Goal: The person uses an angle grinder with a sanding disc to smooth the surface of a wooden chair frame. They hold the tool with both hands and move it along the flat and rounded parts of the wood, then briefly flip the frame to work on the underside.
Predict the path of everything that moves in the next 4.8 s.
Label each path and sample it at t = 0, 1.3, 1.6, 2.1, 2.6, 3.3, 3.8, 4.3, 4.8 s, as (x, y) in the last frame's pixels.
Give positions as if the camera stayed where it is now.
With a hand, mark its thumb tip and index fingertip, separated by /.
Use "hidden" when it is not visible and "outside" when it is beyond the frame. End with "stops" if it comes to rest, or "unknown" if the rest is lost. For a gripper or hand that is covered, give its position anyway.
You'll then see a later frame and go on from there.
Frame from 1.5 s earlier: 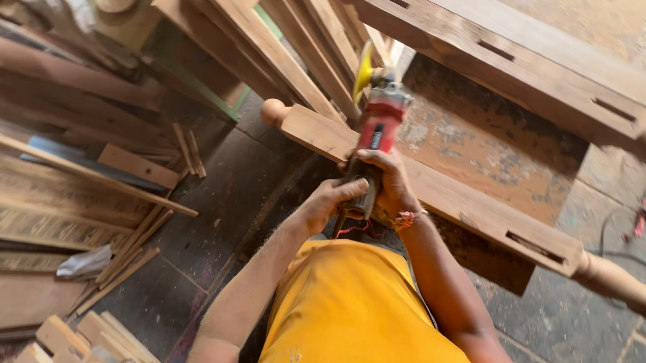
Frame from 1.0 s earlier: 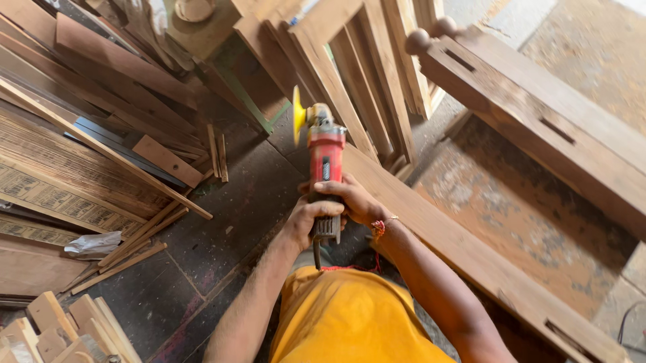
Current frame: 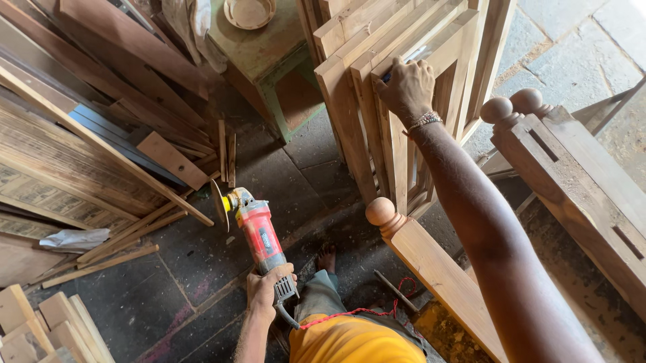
red angle grinder with sanding disc: (259, 234) (408, 280) (435, 294) (433, 294) (426, 291) (426, 292) (424, 294) (422, 292) (429, 301)
blue and white pen: (406, 63) outside outside outside outside outside outside outside outside
turned wooden post with one visible slot: (454, 290) (454, 290) (454, 290) (454, 290) (454, 290) (454, 290) (454, 290) (454, 290) (461, 320)
left hand: (287, 269)/(284, 263) (412, 334)/(393, 308) (435, 346)/(415, 322) (429, 342)/(409, 318) (421, 336)/(402, 311) (420, 337)/(403, 309) (419, 338)/(402, 309) (416, 334)/(398, 311) (433, 349)/(411, 327)
right hand: (374, 81)/(394, 70) outside outside outside outside outside outside outside outside/(539, 352)

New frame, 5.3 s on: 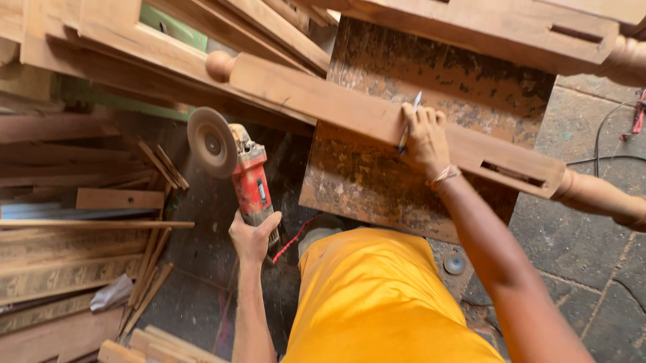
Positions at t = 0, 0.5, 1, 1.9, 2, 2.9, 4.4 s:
red angle grinder with sanding disc: (248, 182) (260, 178) (275, 186) (194, 187) (194, 184) (419, 162) (453, 205)
blue and white pen: (410, 123) (437, 74) (450, 62) outside outside stops
turned wooden post with one visible slot: (414, 129) (442, 87) (450, 61) (422, 60) stops
left hand: (276, 213)/(260, 206) (283, 213)/(268, 204) (295, 223)/(282, 213) (215, 213)/(209, 209) (216, 211)/(210, 209) (360, 210)/(366, 181) outside
right hand: (414, 132)/(404, 100) (430, 85)/(427, 41) (438, 60)/(449, 37) (105, 11)/outside (120, 15)/outside (388, 175)/(380, 160) (439, 202)/(427, 201)

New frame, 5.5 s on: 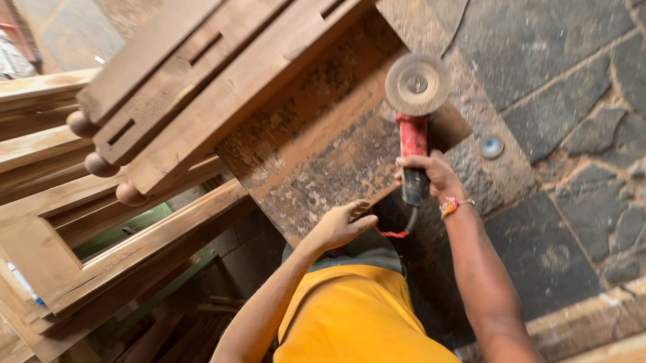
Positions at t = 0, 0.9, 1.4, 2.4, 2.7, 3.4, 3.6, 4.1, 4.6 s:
red angle grinder with sanding disc: (414, 133) (437, 109) (445, 118) (415, 110) (415, 110) (415, 110) (415, 110) (415, 110) (424, 104)
turned wooden post with three slots: (210, 48) (228, 45) (241, 50) (220, 11) (224, 33) (277, 155) (285, 150) (291, 154) (272, 155)
left hand: (373, 220)/(367, 205) (102, 145)/(107, 146) (101, 145)/(116, 149) outside/(12, 142) (39, 157)/(52, 158) (126, 219)/(133, 220) (131, 226)/(138, 227) (165, 230)/(169, 233) (150, 234)/(133, 242)
right hand: (401, 158)/(400, 159) (425, 129)/(450, 113) (440, 140)/(483, 112) outside (235, 7)/(239, 10) (282, 143)/(291, 141) (292, 138)/(298, 136) (341, 156)/(356, 153) (416, 124)/(462, 109)

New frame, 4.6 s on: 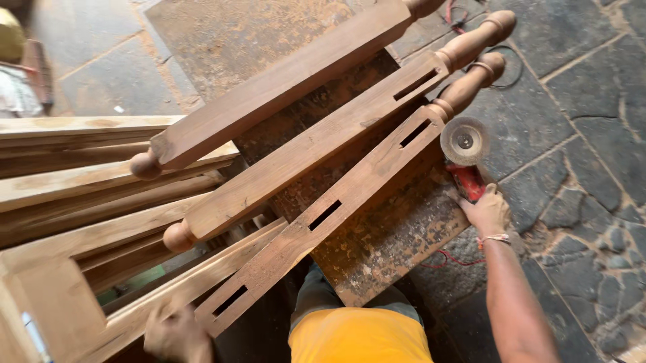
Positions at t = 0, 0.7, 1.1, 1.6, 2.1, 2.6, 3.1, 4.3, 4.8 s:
red angle grinder with sanding disc: (467, 176) (465, 180) (461, 179) (454, 173) (466, 183) (516, 296) (489, 235) (453, 251) (437, 280)
turned wooden post with one visible slot: (328, 138) (339, 128) (330, 91) (341, 106) stops
turned wooden post with three slots: (327, 214) (327, 214) (327, 214) (323, 203) (322, 199) (346, 214) (370, 225) (368, 246) (368, 246)
left hand: (176, 294)/(154, 304) (320, 146)/(328, 117) (324, 107)/(318, 76) (345, 214)/(310, 183) (349, 196)/(324, 158) (359, 223)/(345, 186) (381, 247)/(360, 196) (446, 276)/(437, 241) (452, 298)/(423, 268)
right hand: (451, 193)/(489, 183) (454, 204)/(481, 195) (451, 203)/(476, 195) (438, 193)/(464, 185) (451, 203)/(470, 192) (489, 313)/(511, 313) (469, 260)/(489, 250) (455, 292)/(433, 270) (425, 290)/(429, 258)

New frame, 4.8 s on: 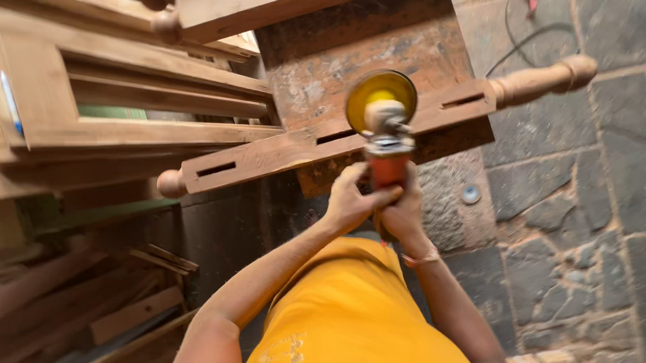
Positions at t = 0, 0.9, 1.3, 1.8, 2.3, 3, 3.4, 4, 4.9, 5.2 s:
red angle grinder with sanding disc: (388, 156) (446, 140) (404, 137) (360, 161) (250, 184) (302, 187) (310, 184) (264, 172) (283, 167) (245, 168)
left hand: (397, 193)/(383, 164) (407, 230)/(402, 204) (385, 229)/(386, 201) (343, 246)/(350, 218) (267, 192)/(281, 186) (311, 200)/(321, 193) (319, 198)/(329, 194) (280, 182)/(288, 177) (295, 182)/(311, 186) (258, 175)/(274, 174)
right hand: (377, 188)/(392, 160) (427, 165)/(422, 139) (387, 154)/(383, 148) (331, 185)/(338, 178) (256, 214)/(261, 187) (305, 216)/(315, 198) (311, 216)/(318, 193) (266, 205)/(279, 188) (286, 202)/(299, 186) (251, 199)/(262, 182)

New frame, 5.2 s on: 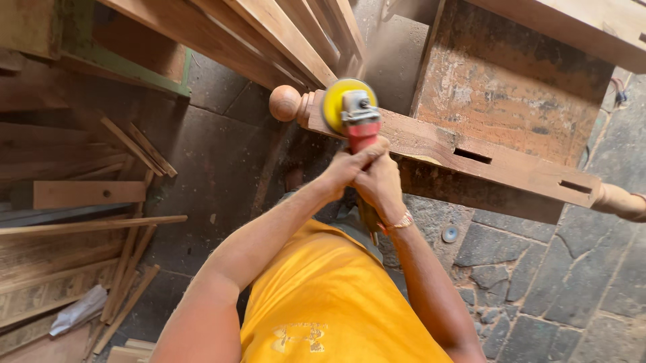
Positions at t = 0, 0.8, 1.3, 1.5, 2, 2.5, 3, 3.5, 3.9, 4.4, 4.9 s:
red angle grinder with sanding disc: (360, 129) (428, 164) (454, 170) (469, 176) (437, 167) (371, 166) (443, 192) (460, 204) (384, 164) (450, 183) (409, 156)
left hand: (379, 147)/(378, 150) (448, 186)/(439, 186) (478, 193)/(463, 195) (493, 199)/(478, 201) (454, 192)/(442, 186) (389, 187)/(387, 183) (458, 218)/(452, 216) (475, 231)/(460, 229) (403, 187)/(398, 185) (465, 209)/(455, 212) (426, 180)/(421, 179)
right hand: (351, 163)/(365, 151) (406, 193)/(425, 183) (436, 201)/(452, 192) (449, 206)/(465, 196) (418, 201)/(427, 191) (363, 204)/(373, 193) (421, 221)/(435, 209) (436, 227)/(438, 230) (376, 202)/(383, 197) (422, 211)/(430, 210) (397, 191)/(402, 189)

